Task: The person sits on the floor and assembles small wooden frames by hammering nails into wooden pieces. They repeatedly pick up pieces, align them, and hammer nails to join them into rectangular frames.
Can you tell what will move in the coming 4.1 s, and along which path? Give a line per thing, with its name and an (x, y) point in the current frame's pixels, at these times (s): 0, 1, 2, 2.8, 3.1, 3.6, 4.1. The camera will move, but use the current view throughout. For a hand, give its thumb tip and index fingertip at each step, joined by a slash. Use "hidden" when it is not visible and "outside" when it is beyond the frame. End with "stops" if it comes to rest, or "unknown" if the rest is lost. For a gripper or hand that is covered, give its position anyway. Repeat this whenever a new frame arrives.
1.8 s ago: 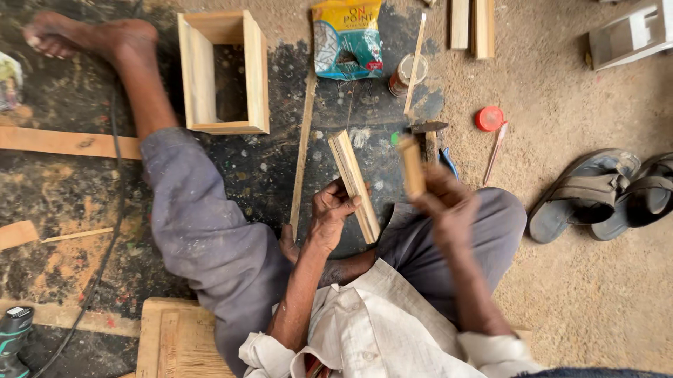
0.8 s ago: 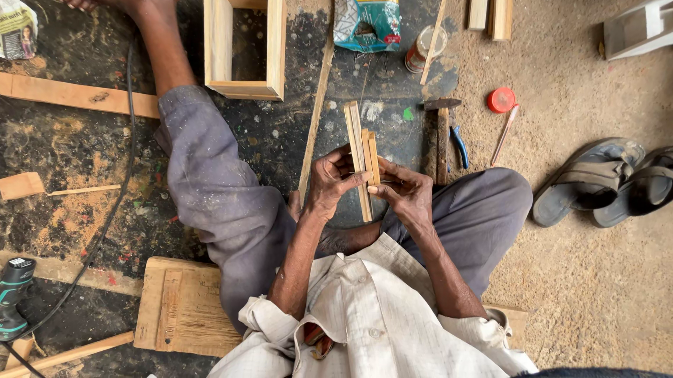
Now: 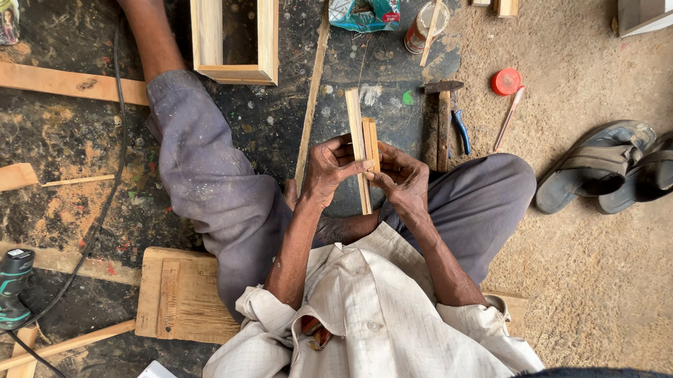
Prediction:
long pale wooden strip: (361, 151) (359, 148) (361, 120) (306, 85) (305, 83) (299, 83) (294, 91)
long pale wooden strip: (354, 152) (353, 148) (354, 121) (303, 82) (300, 80) (295, 80) (291, 88)
short brown wooden piece: (367, 146) (371, 153) (366, 126) hidden hidden hidden hidden
short brown wooden piece: (373, 146) (379, 153) (371, 125) hidden hidden hidden hidden
left hand: (367, 165)/(362, 140) (367, 162)/(358, 141) (368, 132)/(355, 107) (309, 93)/(305, 55) (310, 84)/(303, 56) (311, 73)/(303, 47) (327, 77)/(318, 37)
right hand: (367, 174)/(377, 145) (380, 152)/(372, 147) (370, 122)/(368, 98) (361, 130)/(362, 121) (359, 131)/(359, 123) (356, 136)/(357, 121) (414, 130)/(425, 112)

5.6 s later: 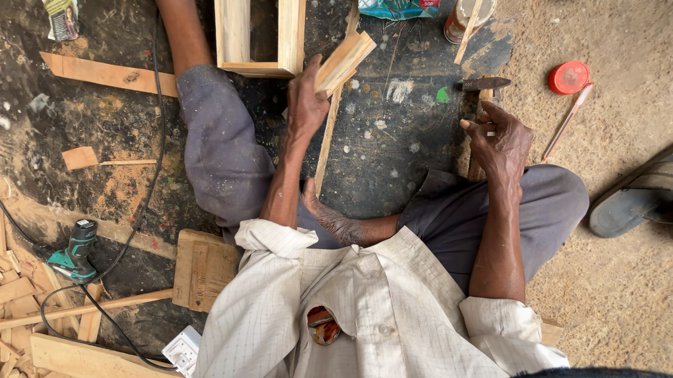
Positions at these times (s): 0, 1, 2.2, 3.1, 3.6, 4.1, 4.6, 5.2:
long pale wooden strip: (334, 76) (380, 99) (400, 108) (372, 110) (369, 117) (369, 117) (369, 117) (372, 110)
long pale wooden strip: (329, 69) (371, 98) (326, 79) stops
hammer with wooden handle: (483, 118) (483, 118) (483, 118) (472, 120) (472, 119) (471, 119) (472, 117) (462, 151)
left hand: (328, 85)/(319, 45) (376, 118)/(369, 84) (393, 129)/(391, 97) (371, 113)/(383, 93) (414, 37)/(422, 18) (401, 41)/(423, 30) (408, 43)/(426, 24) (423, 102)/(430, 91)
right hand: (465, 124)/(486, 103) (370, 153)/(379, 120) (374, 143)/(374, 128) (466, 142)/(494, 98) (455, 144)/(490, 100) (447, 145)/(485, 104) (453, 143)/(486, 101) (451, 162)/(472, 138)

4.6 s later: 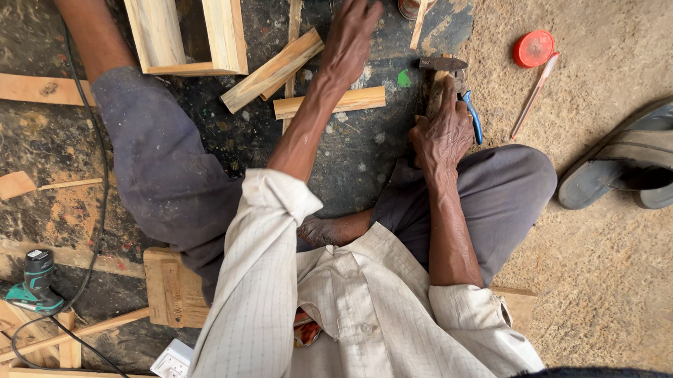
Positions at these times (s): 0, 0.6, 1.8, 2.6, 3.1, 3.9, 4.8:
long pale wooden strip: (330, 103) (332, 95) (332, 99) (332, 99) (332, 98) (332, 99) (361, 85)
hammer with wooden handle: (436, 97) (431, 132) (411, 127) (413, 123) (409, 121) (411, 120) (395, 135)
left hand: (362, 15)/outside (385, 81)/(391, 68) (386, 85)/(383, 58) (394, 80)/(379, 55) (389, 81)/(375, 52) (386, 82)/(376, 54) (352, 21)/(349, 9)
right hand: (421, 122)/(451, 74) (420, 144)/(440, 115) (414, 154)/(419, 119) (418, 150)/(423, 118) (417, 149)/(415, 117) (414, 152)/(415, 120) (394, 161)/(404, 135)

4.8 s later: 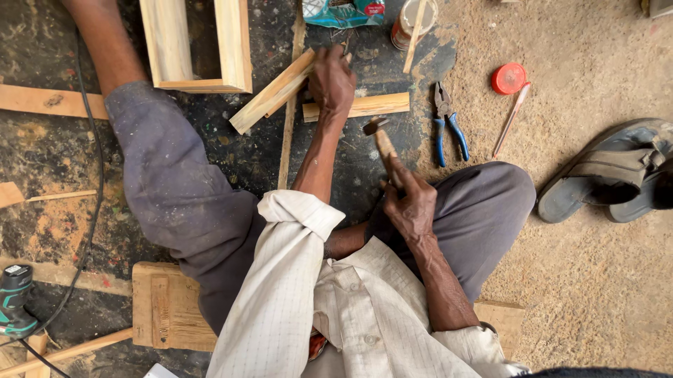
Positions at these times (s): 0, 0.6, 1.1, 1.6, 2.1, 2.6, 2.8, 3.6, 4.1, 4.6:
hammer with wooden handle: (387, 153) (383, 156) (382, 151) (375, 153) (374, 151) (373, 149) (374, 150) (374, 149) (359, 132) (348, 129)
left hand: (347, 52)/(345, 41) (338, 73)/(343, 76) (304, 111)/(307, 104) (311, 96)/(308, 93) (314, 99)/(311, 94) (315, 100)/(313, 96) (316, 100)/(314, 95) (316, 101)/(314, 96) (319, 102)/(306, 82) (319, 104)/(300, 81)
right hand: (386, 179)/(395, 155) (383, 185)/(388, 151) (386, 175)/(386, 145) (377, 176)/(382, 150) (380, 172)/(380, 149) (381, 173)/(381, 149) (377, 173)/(380, 149) (380, 173)/(381, 147) (357, 152)/(362, 124) (355, 152)/(349, 126)

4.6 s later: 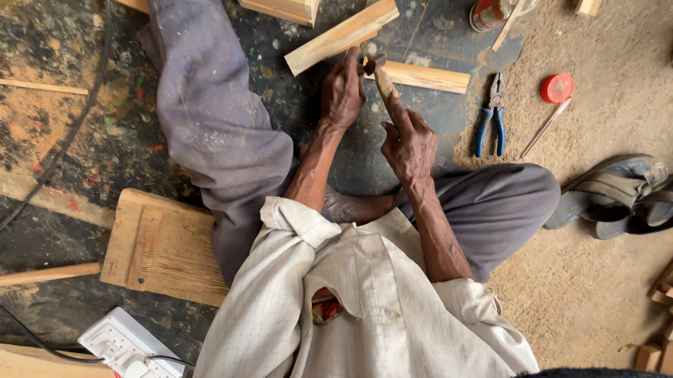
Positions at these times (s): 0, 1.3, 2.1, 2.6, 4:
hammer with wooden handle: (389, 98) (396, 98) (389, 98) (405, 115) (395, 98)
left hand: (364, 64)/(356, 33) (364, 63)/(360, 49) (363, 64)/(361, 50) (357, 75)/(359, 52) (362, 79)/(371, 62)
right hand: (388, 124)/(393, 95) (390, 120)/(400, 93) (391, 125)/(391, 95) (394, 139)/(413, 110) (392, 123)/(393, 95)

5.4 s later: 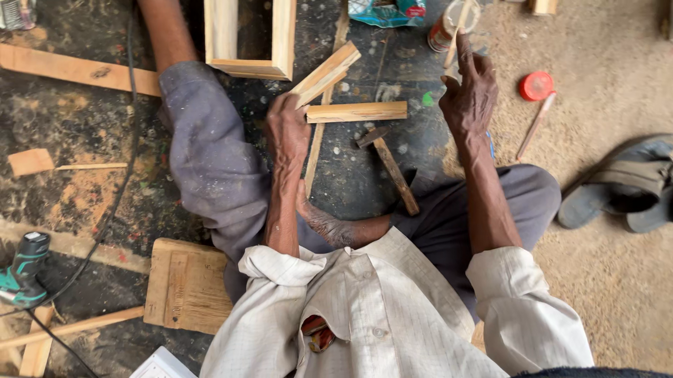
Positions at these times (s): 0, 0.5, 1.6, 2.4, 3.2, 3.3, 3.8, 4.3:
long pale wooden strip: (356, 111) (346, 117) (364, 90) stops
long pale wooden strip: (316, 84) (314, 84) (305, 72) stops
short brown wooden piece: hidden hidden hidden (382, 130) (380, 145) (373, 140) (353, 123) (357, 126)
left hand: (302, 111)/(298, 96) (319, 94)/(319, 58) (343, 92)/(333, 77) (372, 145)/(364, 121) (379, 150)/(382, 130) (375, 146)/(380, 129) (353, 130)/(328, 98) (358, 130)/(341, 101)
right hand: (449, 78)/(463, 36) (390, 122)/(382, 99) (391, 111)/(403, 82) (394, 130)/(407, 105) (390, 131)/(390, 109) (425, 109)/(424, 82) (462, 88)/(472, 70) (473, 63)/(477, 22)

